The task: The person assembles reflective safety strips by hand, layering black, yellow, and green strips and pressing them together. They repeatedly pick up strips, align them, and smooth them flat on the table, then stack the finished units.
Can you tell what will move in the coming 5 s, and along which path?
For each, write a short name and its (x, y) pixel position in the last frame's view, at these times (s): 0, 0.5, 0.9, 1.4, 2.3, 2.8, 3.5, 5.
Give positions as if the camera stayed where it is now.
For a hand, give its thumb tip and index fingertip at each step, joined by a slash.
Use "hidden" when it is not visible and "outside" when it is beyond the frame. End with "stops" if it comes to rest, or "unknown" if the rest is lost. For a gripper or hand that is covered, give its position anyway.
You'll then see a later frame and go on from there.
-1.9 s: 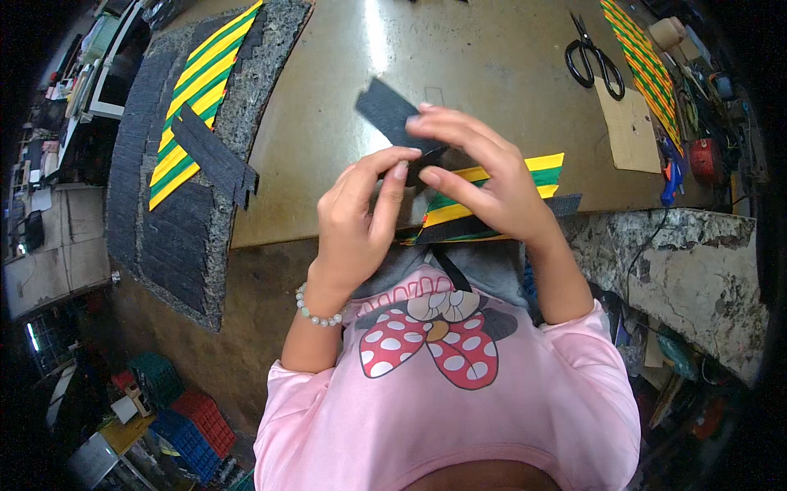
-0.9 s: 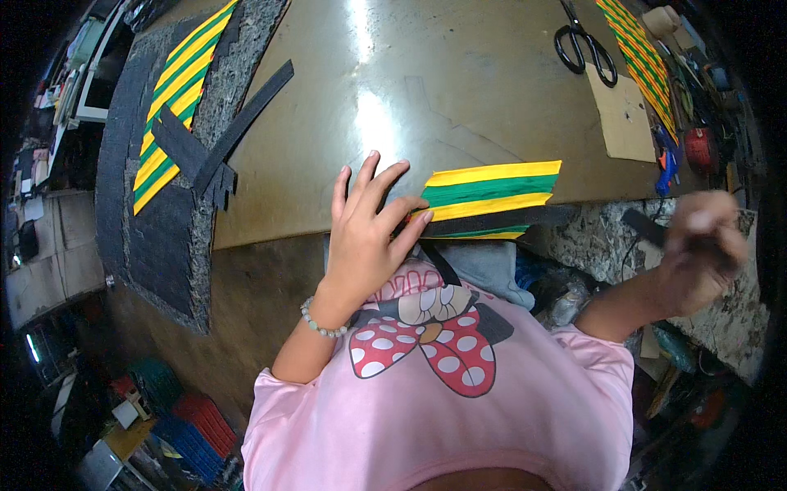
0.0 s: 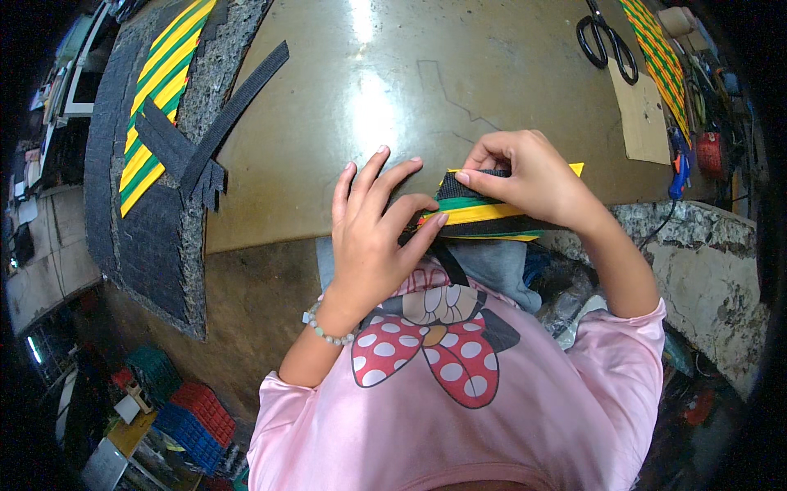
yellow, green and black striped panel: (489, 217) (489, 215) (503, 211) (508, 206) (526, 206) (528, 204) (544, 204) (522, 204)
black webbing strip: (473, 185) (485, 182) (511, 180) (517, 175) (532, 175) (532, 173) (558, 172) (556, 176)
left hand: (434, 220)/(426, 207) (433, 221)/(443, 190) (431, 223)/(440, 192) (429, 226)/(438, 195) (488, 242)/(495, 181) (485, 241)/(493, 183) unknown
right hand: (461, 179)/(474, 176) (461, 178)/(480, 170) (526, 176)/(550, 179) (523, 177)/(547, 171) (535, 183)/(561, 179) (540, 176)/(563, 176) (568, 176)/(584, 182) (492, 209)/(523, 172)

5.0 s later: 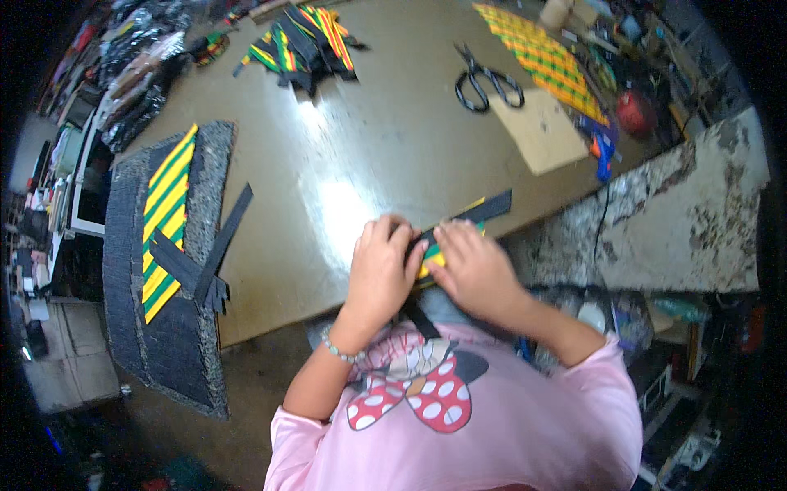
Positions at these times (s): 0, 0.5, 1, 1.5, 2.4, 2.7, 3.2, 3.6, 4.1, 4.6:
yellow, green and black striped panel: (433, 255) (478, 271) (421, 223) (376, 185) (369, 185) (364, 194) (371, 191) (371, 191) (374, 190) (390, 196)
black webbing strip: (449, 223) (398, 204) (330, 181) (274, 202) (267, 200) (266, 201) (272, 204) (272, 204) (298, 235) (362, 281)
black webbing strip: (221, 243) (221, 243) (221, 243) (221, 243) (221, 243) (221, 243) (223, 225) (372, 245) (469, 181) (405, 257)
left hand: (421, 247)/(412, 235) (448, 291)/(443, 282) (334, 209)/(315, 187) (321, 249)/(307, 225) (304, 260)/(300, 222) (304, 259)/(306, 225) (225, 239)/(211, 232) (351, 273)/(352, 267) (336, 274)/(320, 242) (338, 309)/(331, 294)
right hand: (425, 268)/(442, 230) (528, 266)/(542, 222) (490, 205)/(479, 166) (348, 278)/(340, 244) (344, 273)/(321, 240) (343, 266)/(326, 237) (321, 282)/(313, 237) (354, 256)/(324, 227) (473, 197)/(478, 159) (406, 257)/(420, 255)

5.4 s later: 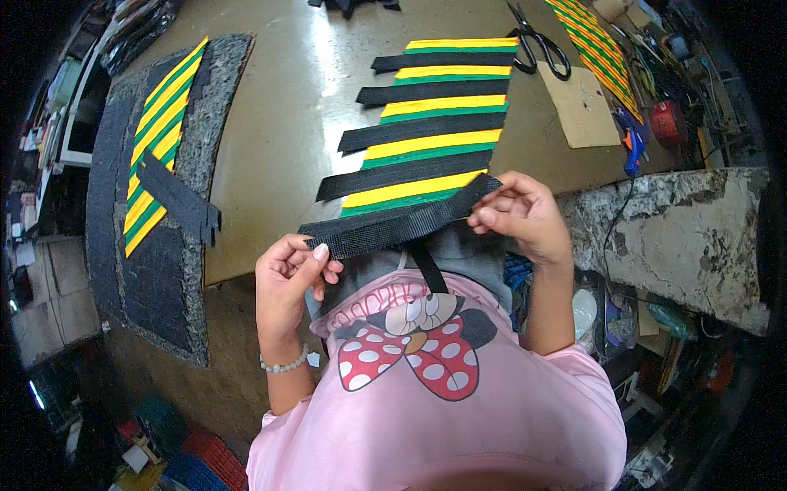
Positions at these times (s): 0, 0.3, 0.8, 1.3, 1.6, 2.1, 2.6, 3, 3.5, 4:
black webbing strip: (381, 220) (381, 220) (381, 220) (381, 220) (379, 234) (388, 243) (388, 243) (388, 243) (387, 239) (382, 234)
black webbing strip: (412, 223) (434, 228) (529, 255) (416, 246) (402, 214) (402, 218) (406, 216) (429, 216) (427, 216) (415, 215)
left hand: (319, 247)/(316, 246) (365, 284)/(364, 274) (421, 299)/(426, 280) (369, 247)/(362, 238) (341, 223)/(340, 199) (331, 233)/(343, 204) (350, 215)/(337, 199) (345, 221)/(364, 202) (346, 221)/(365, 207) (343, 222)/(361, 208)
right hand: (483, 215)/(487, 194) (480, 195)/(483, 185) (578, 218)/(556, 204) (410, 238)/(415, 227) (386, 202)/(400, 204) (383, 204)/(399, 202) (374, 205)/(392, 199) (428, 192)/(457, 185) (432, 195)/(458, 187) (426, 190)/(455, 191)

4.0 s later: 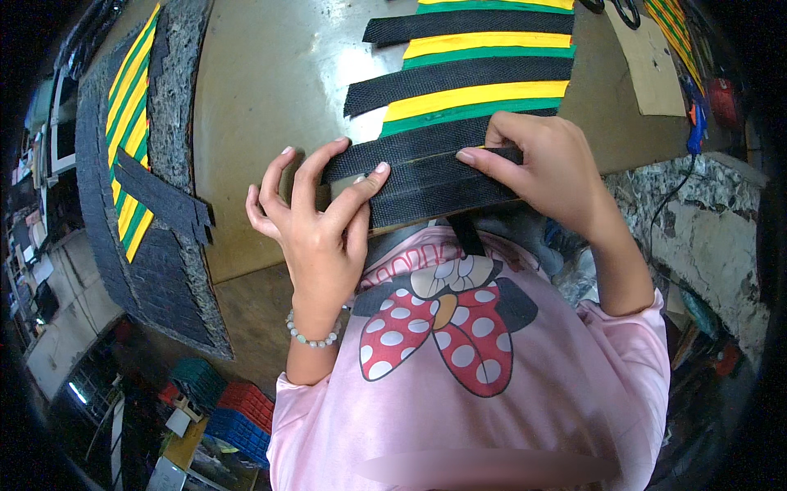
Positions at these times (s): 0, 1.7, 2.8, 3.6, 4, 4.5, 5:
yellow, green and black striped panel: (473, 93) (471, 75) (472, 58) (472, 58) (472, 58) (472, 58) (468, 81)
black webbing strip: (412, 206) (387, 220) (329, 381) (329, 381) (329, 381) (329, 381) (450, 235)
black webbing strip: (449, 168) (487, 162) (506, 163) (506, 163) (506, 163) (506, 163) (475, 176)
bunch of black webbing strips: (162, 199) (162, 199) (167, 170) (444, 218) (415, 200) (187, 144) (192, 160)
black webbing strip: hidden hidden hidden hidden (456, 178) (642, 279) (605, 195)
left hand: (361, 197)/(383, 180) (471, 204)/(460, 150) (181, 172)/(141, 178) (466, 266)/(458, 200) (428, 208)/(432, 199) (105, 188)/(112, 170) (427, 216)/(429, 188)
right hand: (468, 157)/(504, 154) (524, 149)/(551, 132) (505, 182)/(500, 138) (499, 237)/(454, 130) (454, 193)/(466, 149) (716, 292)/(700, 273) (597, 209)/(596, 168)

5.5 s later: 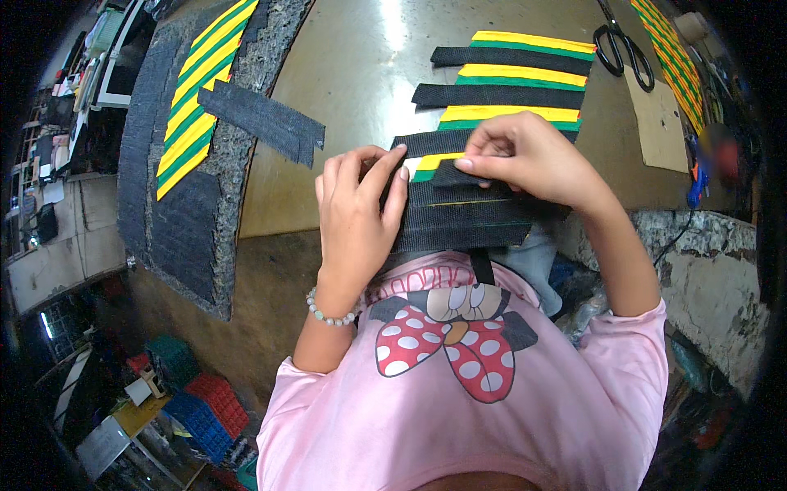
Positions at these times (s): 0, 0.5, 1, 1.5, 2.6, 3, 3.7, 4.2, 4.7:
black webbing strip: (433, 239) (430, 242) (430, 242) (430, 240) (439, 239) (385, 242) (380, 242) (394, 238) (395, 240)
black webbing strip: (486, 214) (483, 218) (483, 218) (481, 219) (489, 222) (498, 219) stops
black webbing strip: (467, 177) (453, 171) (455, 172) (465, 166) (487, 171) (493, 172) (497, 172) (511, 170) (504, 170)
left hand: (403, 178)/(402, 151) (403, 186)/(404, 156) (409, 181)/(403, 154) (417, 175)/(407, 149) (412, 184)/(445, 172) (483, 214)/(482, 158) (483, 221)/(476, 162) (514, 225)/(499, 153) (513, 231)/(514, 166)
right hand: (463, 172)/(477, 175) (441, 165)/(460, 171) (441, 165)/(461, 169) (472, 160)/(508, 156) (508, 163)/(535, 165) (508, 162)/(532, 161) (520, 166)/(539, 163) (538, 165)/(562, 163) (549, 166)/(564, 162)

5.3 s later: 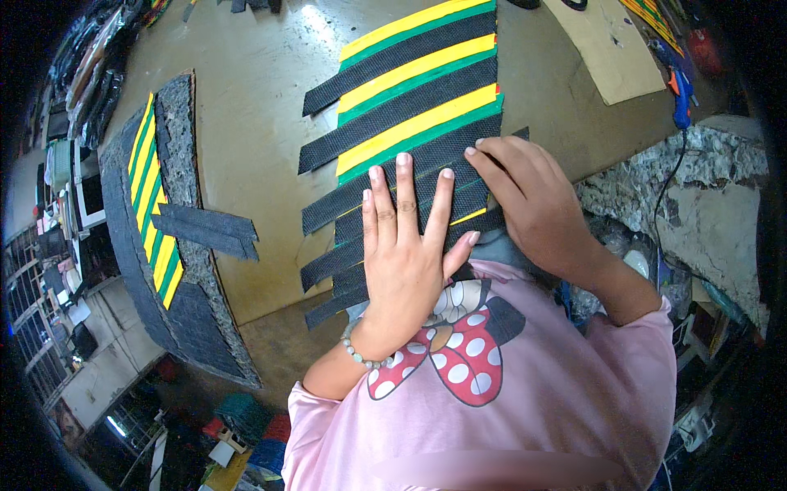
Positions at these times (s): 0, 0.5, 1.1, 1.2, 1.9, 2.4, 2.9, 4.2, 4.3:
black webbing strip: (349, 300) (351, 299) (352, 296) (354, 301) (354, 301) (354, 301) (354, 301) (423, 270) (425, 267)
bunch of black webbing strips: (207, 230) (207, 230) (207, 230) (207, 230) (207, 230) (211, 211) (288, 186) (201, 202) (201, 202)
black webbing strip: hidden hidden hidden hidden hidden hidden hidden (652, 136) (627, 147)
right hand: (495, 188)/(476, 145) (503, 162)/(517, 152) (522, 147)/(522, 126) (519, 149)/(518, 127) (499, 205)/(477, 163) (502, 200)/(463, 171) (307, 205)/(300, 210) (671, 166)/(637, 133) (622, 165)/(613, 149)

